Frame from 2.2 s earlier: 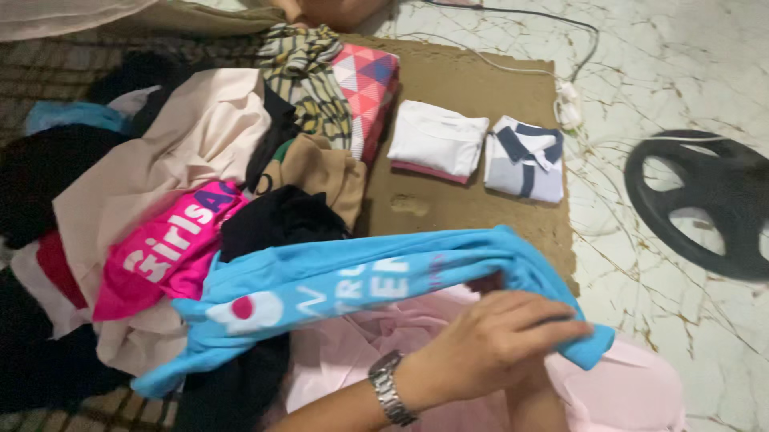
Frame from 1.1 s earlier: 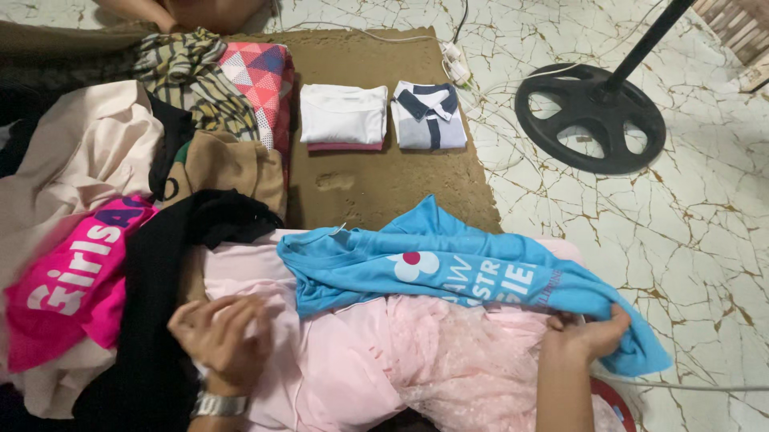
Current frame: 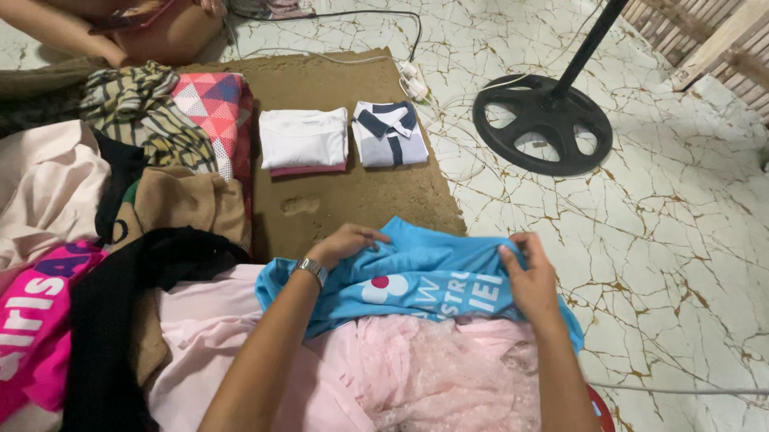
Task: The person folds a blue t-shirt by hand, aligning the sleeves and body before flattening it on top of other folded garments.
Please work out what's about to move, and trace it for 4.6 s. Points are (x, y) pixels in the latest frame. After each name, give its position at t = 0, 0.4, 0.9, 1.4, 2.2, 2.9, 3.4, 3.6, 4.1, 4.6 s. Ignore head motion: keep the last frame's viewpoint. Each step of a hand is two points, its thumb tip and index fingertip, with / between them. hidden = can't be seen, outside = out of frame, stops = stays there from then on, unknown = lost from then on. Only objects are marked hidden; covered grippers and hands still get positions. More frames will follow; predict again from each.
blue t-shirt: (421, 276) (373, 222) (349, 252) (349, 329) (344, 292) (342, 294) (353, 313) (318, 311) (308, 318) (340, 326)
left hand: (375, 242)/(386, 234) (221, 98)/(235, 82) (157, 205)/(162, 195) (405, 416)/(387, 399) (377, 364)/(356, 349) (378, 373)/(377, 368) (284, 366)/(278, 333) (231, 333)/(245, 326) (235, 355)/(245, 325) (276, 408)/(272, 367)
right hand: (500, 247)/(508, 241) (514, 223)/(508, 198) (556, 265)/(544, 266) outside/(487, 426) (389, 369)/(395, 354) (396, 357)/(397, 356) (501, 291)/(492, 278) (419, 358)/(413, 316) (413, 370)/(398, 303) (428, 302)/(423, 314)

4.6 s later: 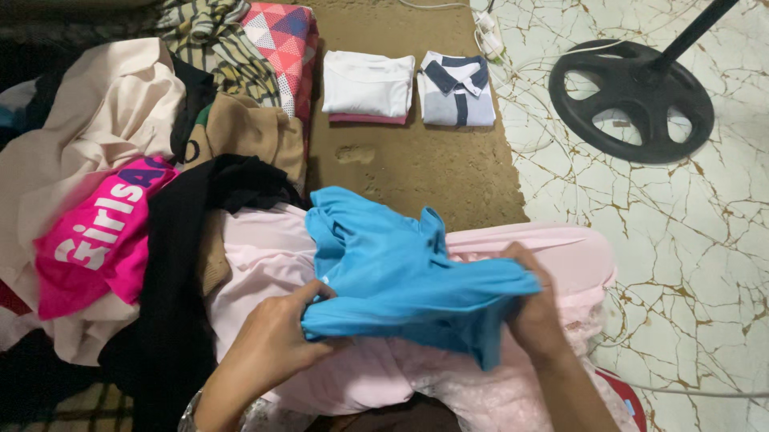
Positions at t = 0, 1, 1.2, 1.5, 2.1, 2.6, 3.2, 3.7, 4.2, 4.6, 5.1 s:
blue t-shirt: (402, 278) (379, 292) (400, 302) (445, 310) (411, 291) (429, 282) (414, 294) (404, 294) (436, 275) (424, 288) (408, 269)
left hand: (334, 342)/(332, 304) (349, 314)/(386, 280) (383, 378)/(418, 358) (430, 419)/(456, 400) (366, 301)/(387, 274) (228, 262)/(266, 254) (357, 317)/(369, 287) (294, 278)/(348, 276) (380, 294)/(387, 270) (376, 266)/(392, 260) (367, 280)/(378, 255)
right hand: (496, 271)/(487, 282) (483, 296)/(475, 287) (401, 310)/(398, 310) (395, 250)/(396, 241) (471, 314)/(447, 291) (666, 238)/(626, 210) (499, 284)/(475, 272) (447, 280)/(448, 246) (474, 235)/(458, 218) (507, 218)/(487, 212) (478, 274)/(486, 261)

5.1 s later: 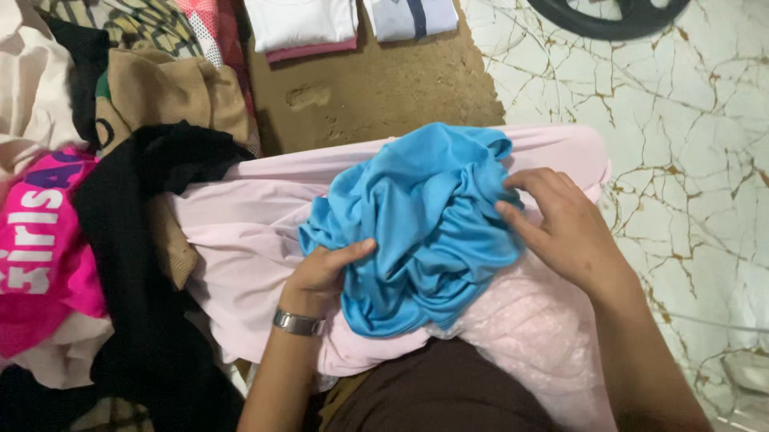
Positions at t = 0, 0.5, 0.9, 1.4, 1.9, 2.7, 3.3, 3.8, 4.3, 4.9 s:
blue t-shirt: (415, 226) (411, 228) (401, 236) (382, 266) (421, 275) (420, 159) (420, 114) (377, 57) (392, 277) (384, 289)
left hand: (372, 247)/(377, 216) (375, 291)/(384, 245) (403, 285)/(393, 247) (347, 316)/(376, 275) (412, 417)/(464, 385) (188, 208)/(232, 167) (235, 69)/(236, 44) outside/(29, 44) (300, 241)/(295, 250) (413, 192)/(405, 183)
right hand: (494, 217)/(498, 201) (387, 274)/(370, 243) (430, 198)/(419, 187) (410, 251)/(406, 241) (396, 270)/(381, 263) (742, 87)/(665, 35) outside unknown

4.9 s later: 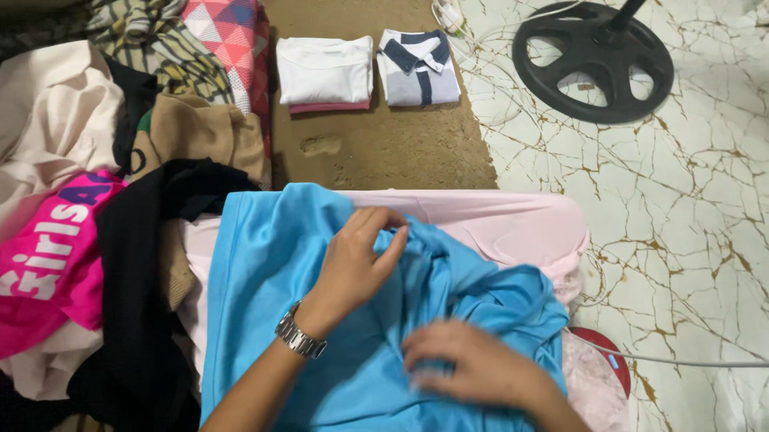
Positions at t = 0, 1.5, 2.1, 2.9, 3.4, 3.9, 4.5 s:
blue t-shirt: (373, 324) (358, 325) (385, 316) (406, 321) (402, 331) (397, 328) (400, 337)
left hand: (407, 234)/(400, 225) (427, 304)/(423, 296) (323, 238)/(315, 209) (277, 248)/(266, 234) (286, 281)/(288, 277) (331, 243)/(328, 228) (282, 321)/(272, 301)
right hand: (418, 372)/(412, 349) (440, 261)/(434, 248) (514, 255)/(526, 238) (610, 263)/(630, 248) (565, 257)/(577, 239) (565, 245)/(564, 246) (545, 254)/(549, 246)

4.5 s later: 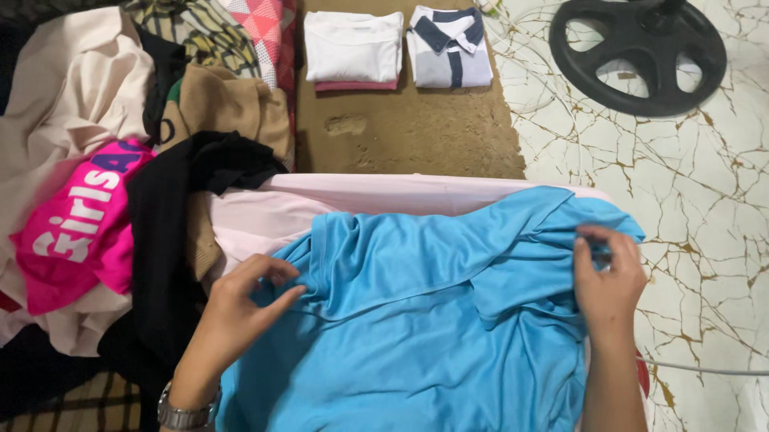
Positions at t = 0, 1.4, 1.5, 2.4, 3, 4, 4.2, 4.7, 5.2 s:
blue t-shirt: (421, 318) (400, 278) (406, 283) (468, 85) (400, 254) (402, 248) (406, 251) (396, 253) (396, 248)
left hand: (306, 296)/(296, 275) (149, 207)/(131, 189) (181, 220)/(172, 192) (208, 112)/(185, 84) (351, 315)/(355, 300) (483, 387)/(486, 380) (483, 390)/(487, 376) (469, 356)/(467, 345) (444, 329)/(466, 322)
right hand: (578, 242)/(583, 235) (656, 195)/(675, 185) (654, 193)/(667, 184) (742, 136)/(752, 104) (539, 308)/(536, 290) (616, 222)/(621, 224) (631, 237)/(648, 235) (553, 301)/(555, 300) (520, 353)/(524, 334)

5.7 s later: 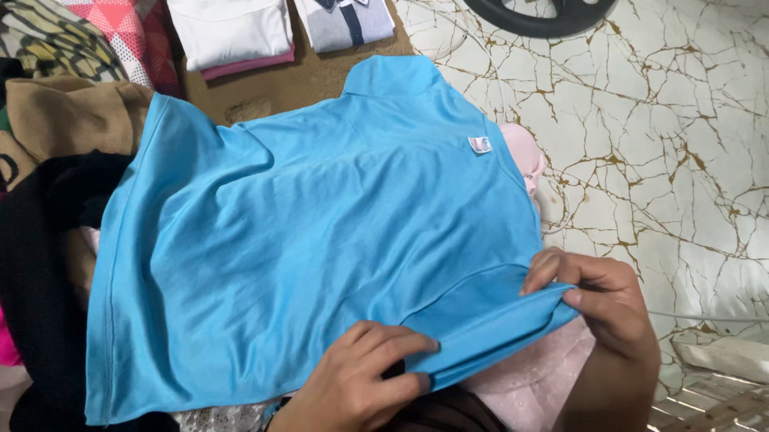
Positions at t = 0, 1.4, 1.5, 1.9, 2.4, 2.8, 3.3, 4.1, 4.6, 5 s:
blue t-shirt: (318, 240) (314, 230) (315, 230) (328, 192) (331, 205) (323, 172) (325, 242) (335, 159) (341, 167) (336, 170)
left hand: (415, 387)/(411, 380) (398, 310)/(378, 284) (394, 311)/(377, 291) (278, 253)/(271, 238) (172, 380)/(164, 335) outside (28, 399)/(43, 383) (151, 222)/(141, 217) (116, 225)/(119, 236) (131, 250)/(124, 241)
right hand: (573, 295)/(569, 304) (475, 285)/(483, 274) (490, 275)/(497, 269) (499, 167)/(502, 168) (561, 164)/(558, 170) (622, 116)/(586, 95) (684, 156)/(652, 139) (550, 132)/(550, 130) (577, 144)/(581, 125) (552, 145)/(564, 143)

